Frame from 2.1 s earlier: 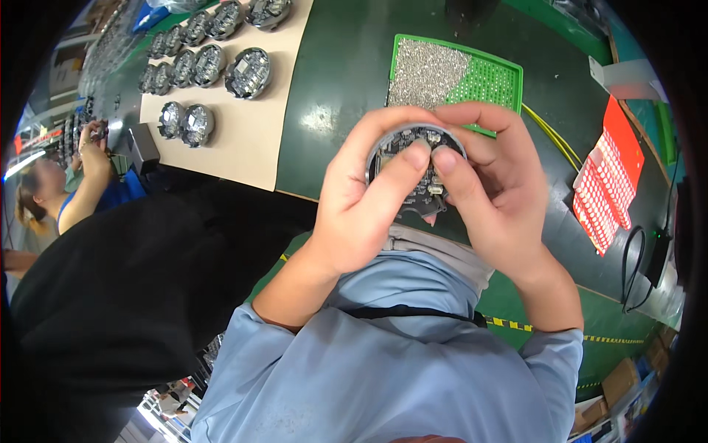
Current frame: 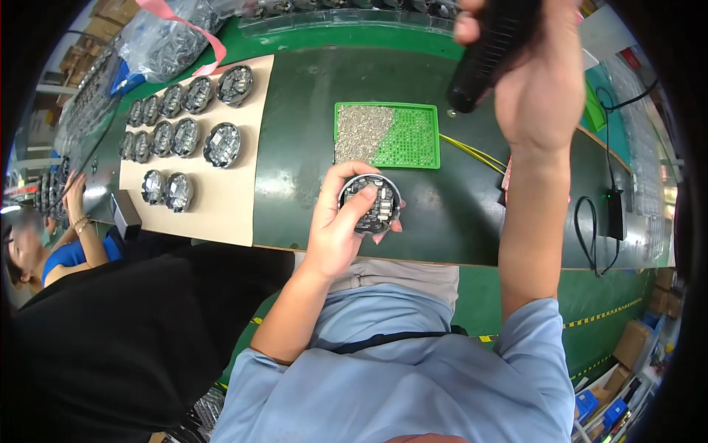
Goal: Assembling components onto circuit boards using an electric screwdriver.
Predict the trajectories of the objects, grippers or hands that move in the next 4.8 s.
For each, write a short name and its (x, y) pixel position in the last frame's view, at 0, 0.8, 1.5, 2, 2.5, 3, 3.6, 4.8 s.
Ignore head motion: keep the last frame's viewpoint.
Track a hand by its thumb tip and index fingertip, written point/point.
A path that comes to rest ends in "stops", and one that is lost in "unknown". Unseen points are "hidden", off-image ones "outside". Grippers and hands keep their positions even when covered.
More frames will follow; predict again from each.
round housing with circuit board: (370, 204) (390, 194) (389, 193) (390, 190) (397, 190) (399, 190) (400, 190) (335, 166)
black electric screwdriver: (494, 42) (479, 56) (476, 64) (478, 63) (463, 120) (441, 113) (437, 118) (458, 42)
left hand: (367, 189)/(371, 173) (392, 176)/(408, 164) (389, 175)/(405, 163) (390, 171)/(405, 159) (396, 172)/(410, 155) (400, 174)/(412, 155) (403, 173)/(415, 159) (333, 146)/(343, 135)
right hand: (582, 10)/outside (551, 26)/(420, 8) (555, 32)/(418, 30) (562, 38)/(418, 33) (621, 201)/(378, 23) (620, 213)/(365, 51) (631, 219)/(385, 76) (545, 51)/(396, 24)

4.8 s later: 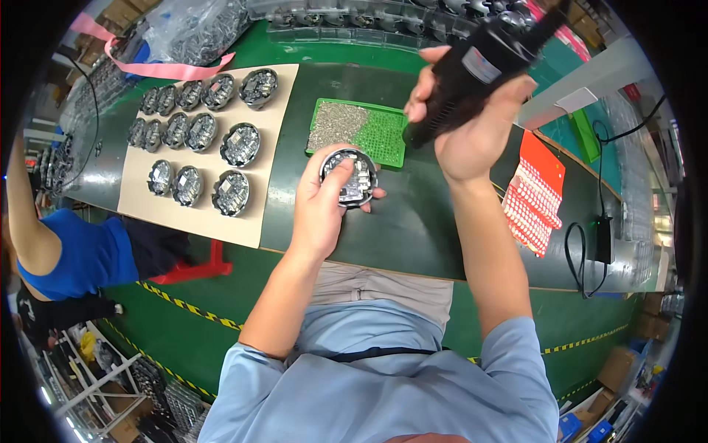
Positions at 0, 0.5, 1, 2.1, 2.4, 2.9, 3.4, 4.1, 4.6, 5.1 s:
round housing with circuit board: (347, 178) (360, 180) stops
black electric screwdriver: (473, 78) (444, 62) (432, 75) (439, 106) (436, 107) (479, 96) (451, 75) (442, 86) (440, 90) (437, 95)
left hand: (348, 159)/(357, 150) (362, 163)/(377, 154) (358, 162)/(374, 154) (365, 161)/(379, 153) (363, 161)/(376, 153) (364, 162)/(364, 144) (359, 160)/(363, 146) (356, 158)/(360, 144) (360, 157)/(374, 148) (360, 156)/(374, 148)
right hand: (546, 93)/(423, 56) (531, 47)/(401, 40) (502, 33)/(389, 49) (598, 108)/(403, 40) (586, 96)/(389, 42) (585, 100)/(426, 43) (545, 71)/(416, 56) (522, 55)/(406, 41) (522, 60)/(403, 53) (520, 64)/(401, 54)

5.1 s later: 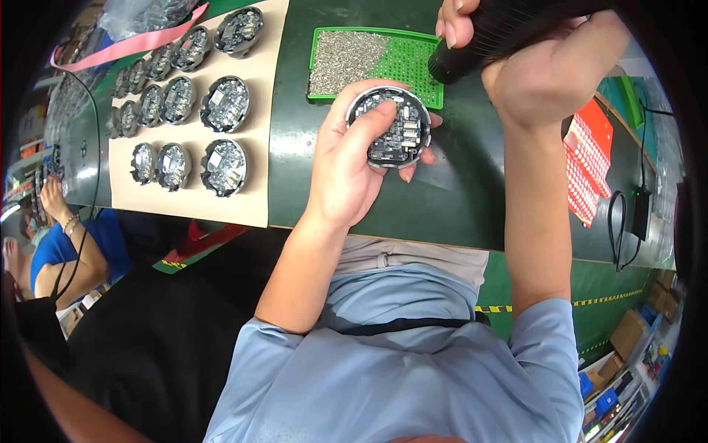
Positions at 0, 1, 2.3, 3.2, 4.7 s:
round housing with circuit board: (388, 126) (399, 126) (409, 141) (371, 133) hidden
black electric screwdriver: (514, 22) (552, 63) (628, 103) (569, 85) (547, 67)
left hand: (386, 100)/(403, 88) (399, 105)/(413, 89) (414, 123)/(410, 92) (367, 102)/(348, 60) unknown

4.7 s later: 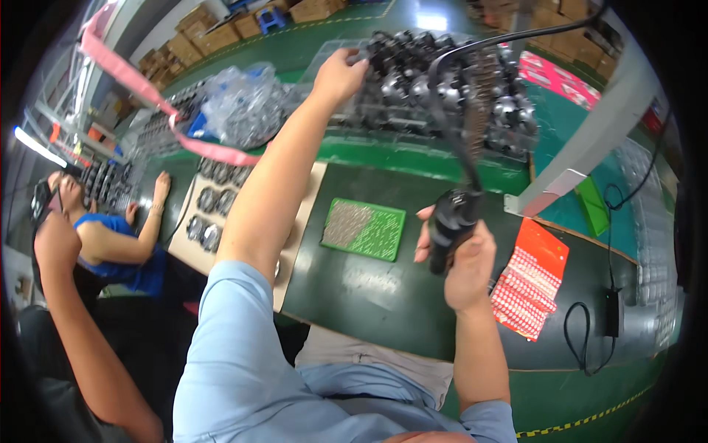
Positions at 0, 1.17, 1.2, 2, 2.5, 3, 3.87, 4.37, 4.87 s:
round housing with circuit board: (275, 269) (300, 277) (302, 277) (375, 287) (368, 289) (359, 284) (358, 284) (352, 297) (342, 314)
black electric screwdriver: (451, 225) (483, 186) (480, 186) (441, 178) stops
left hand: (366, 64)/(356, 56) (314, 298)/(297, 276) (320, 302)/(302, 279) (383, 321)/(366, 285) (363, 280)/(385, 274) (363, 272)/(377, 272) (361, 275)/(376, 265) (359, 296)/(366, 276) (355, 316)/(357, 293)
right hand: (476, 240)/(428, 217) (451, 221)/(470, 190) (449, 222)/(470, 191) (382, 288)/(388, 265) (380, 289)/(387, 274) (397, 258)/(408, 237) (371, 284)/(379, 265) (369, 300)/(373, 265) (385, 306)/(382, 279)

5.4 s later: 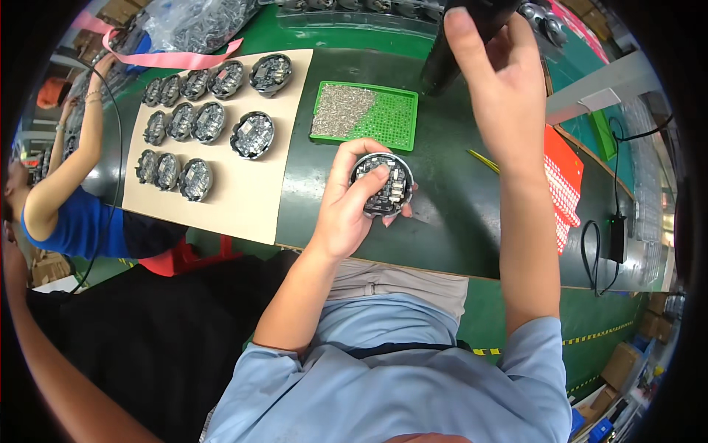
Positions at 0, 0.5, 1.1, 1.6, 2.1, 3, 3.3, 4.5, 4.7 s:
black electric screwdriver: (467, 31) (451, 49) (457, 61) (526, 84) (494, 76) (481, 82) (518, 58) (446, 57) (457, 59)
left hand: (382, 166)/(382, 149) (384, 160)/(385, 144) (384, 162)/(390, 143) (387, 159)/(401, 143) (390, 161)/(403, 143) (395, 164)/(405, 150) (391, 159)/(390, 143) (379, 153)/(382, 136) (375, 152)/(386, 131)
right hand: (444, 22)/(482, 5) (557, 11)/outside (535, 2)/(403, 13) (610, 85)/(504, 39) (593, 58)/(419, 30) (609, 92)/(393, 54) (625, 74)/(444, 5) (573, 56)/(454, 13) unknown

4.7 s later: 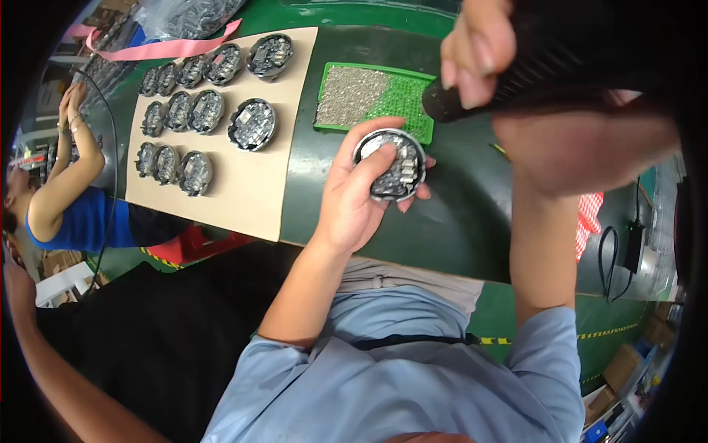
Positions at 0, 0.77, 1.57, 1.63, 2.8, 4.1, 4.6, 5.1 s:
round housing with circuit board: (389, 164) (390, 163) (391, 165) (389, 165) (388, 165) (394, 163) (395, 162) (407, 202)
black electric screwdriver: (483, 40) (521, 53) (548, 62) (547, 47) (528, 32) (477, 57) (547, 108) (588, 119)
left hand: (386, 143)/(398, 118) (387, 143)/(401, 127) (388, 144)/(392, 123) (387, 145)/(388, 123) (385, 143)/(388, 124) (389, 144)/(398, 123) (393, 146)/(401, 124) (413, 191)/(410, 164)

